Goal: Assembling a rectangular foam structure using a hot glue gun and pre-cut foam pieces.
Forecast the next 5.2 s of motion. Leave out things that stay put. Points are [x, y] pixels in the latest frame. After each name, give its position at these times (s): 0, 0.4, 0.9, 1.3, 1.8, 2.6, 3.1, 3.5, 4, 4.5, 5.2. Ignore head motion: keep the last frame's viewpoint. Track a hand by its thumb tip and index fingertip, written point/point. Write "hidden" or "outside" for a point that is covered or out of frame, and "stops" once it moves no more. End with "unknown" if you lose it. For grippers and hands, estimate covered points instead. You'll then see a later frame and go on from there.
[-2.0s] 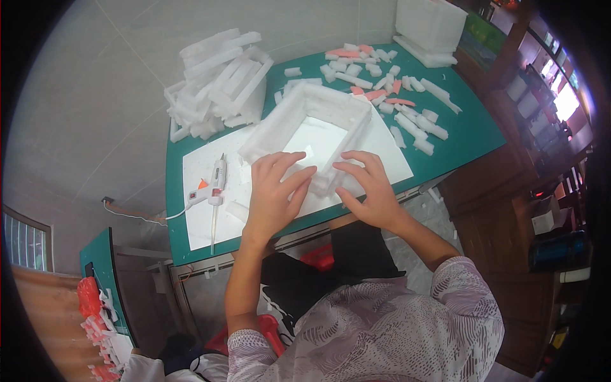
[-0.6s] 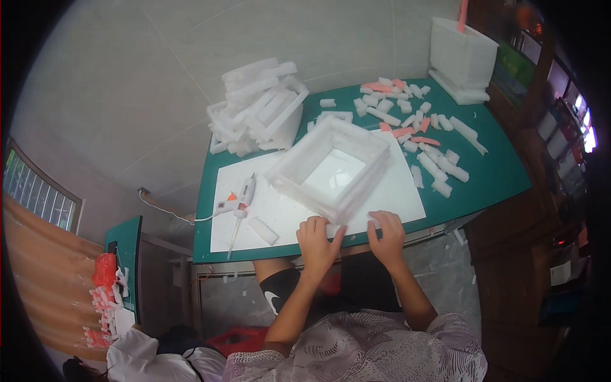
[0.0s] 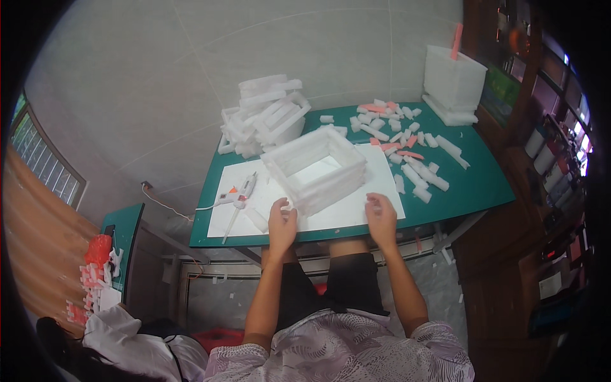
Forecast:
large rectangular white foam frame: [314, 170] [314, 170] [315, 160] [295, 113] [296, 41] [315, 48] [326, 58] [327, 66] stops
left hand: [293, 212]/[286, 201] [278, 195]/[276, 187] [276, 183]/[276, 173] [252, 158]/[256, 142] [235, 81]/[251, 66] [256, 81]/[266, 69] [270, 83]/[271, 73] [278, 83]/[279, 73] [278, 76]/[286, 74] [284, 80]/[287, 75] [276, 77]/[286, 73]
right hand: [367, 205]/[368, 197] [372, 154]/[369, 153] [354, 140]/[341, 144] [370, 102]/[354, 96] [411, 53]/[386, 39] [400, 70]/[382, 63] [408, 70]/[383, 70] [400, 81]/[394, 78] [416, 72]/[390, 69] stops

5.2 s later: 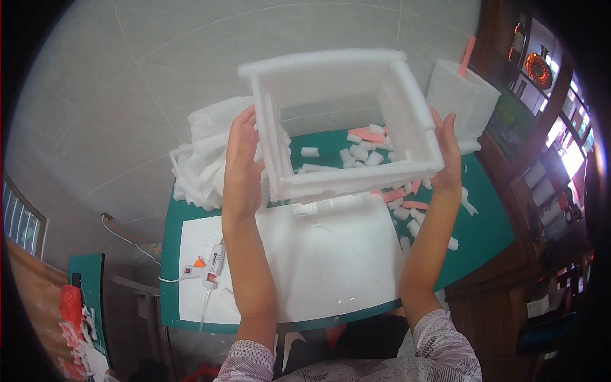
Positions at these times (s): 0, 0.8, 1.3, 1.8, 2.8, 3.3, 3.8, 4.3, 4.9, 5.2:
large rectangular white foam frame: [342, 126] [331, 135] [333, 140] [338, 140] [335, 141] [340, 139] stops
left hand: [242, 124]/[258, 106] [229, 120]/[253, 109] stops
right hand: [452, 113]/[412, 100] [450, 119]/[409, 99] [447, 124]/[412, 101] [444, 125]/[406, 100] [444, 123]/[405, 100] [446, 124]/[408, 101] [441, 126]/[404, 102] stops

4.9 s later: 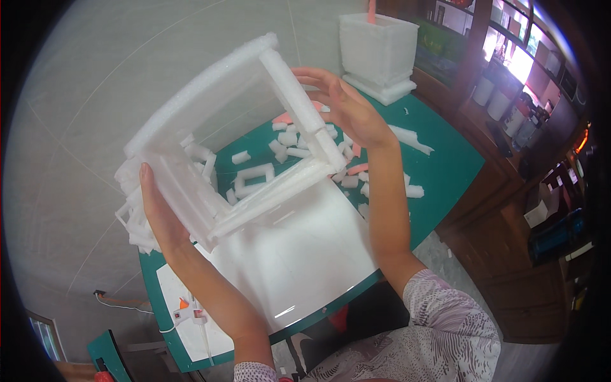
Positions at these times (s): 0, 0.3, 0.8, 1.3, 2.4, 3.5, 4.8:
large rectangular white foam frame: [239, 140] [241, 139] [236, 141] [233, 141] [229, 145] [237, 138] [233, 124]
left hand: [140, 165]/[158, 151] [143, 162]/[162, 150] [147, 162]/[162, 147] [146, 167]/[154, 150] [147, 174]/[149, 154] [150, 167]/[159, 143] [154, 172]/[150, 149]
right hand: [339, 82]/[296, 74] [341, 81]/[298, 74] [343, 77]/[303, 71] [355, 78]/[311, 66] [368, 77]/[316, 62] [364, 71]/[319, 61] [342, 69]/[308, 73]

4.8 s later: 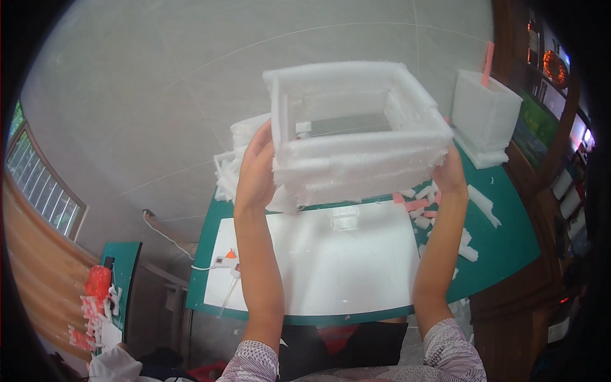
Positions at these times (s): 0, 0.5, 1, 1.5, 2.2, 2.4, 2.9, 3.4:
large rectangular white foam frame: [353, 132] [251, 88] [258, 102] stops
left hand: [278, 138]/[279, 120] [204, 103]/[213, 97] [219, 114]/[227, 114] [219, 130]/[223, 127] [271, 266]/[278, 257] [326, 320]/[331, 318] [340, 334]/[342, 335] [333, 332]/[337, 331]
right hand: [447, 121]/[420, 115] [339, 69]/[315, 77] [315, 79]/[303, 93] [332, 91]/[325, 102] [372, 266]/[374, 253] [384, 284]/[387, 277] [383, 287]/[387, 281] [476, 271]/[478, 266]

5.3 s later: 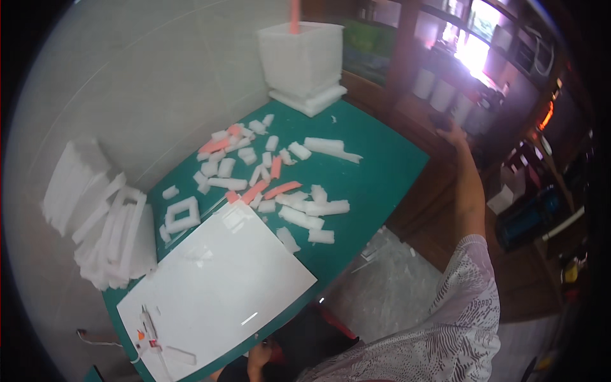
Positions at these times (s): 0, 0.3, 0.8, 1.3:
left hand: [269, 337]/[268, 335] [262, 337]/[261, 335] [259, 330]/[258, 327] [252, 326]/[251, 323]
right hand: [437, 131]/[448, 118] [443, 172]/[446, 165] [389, 260]/[391, 248] [374, 271]/[376, 257]

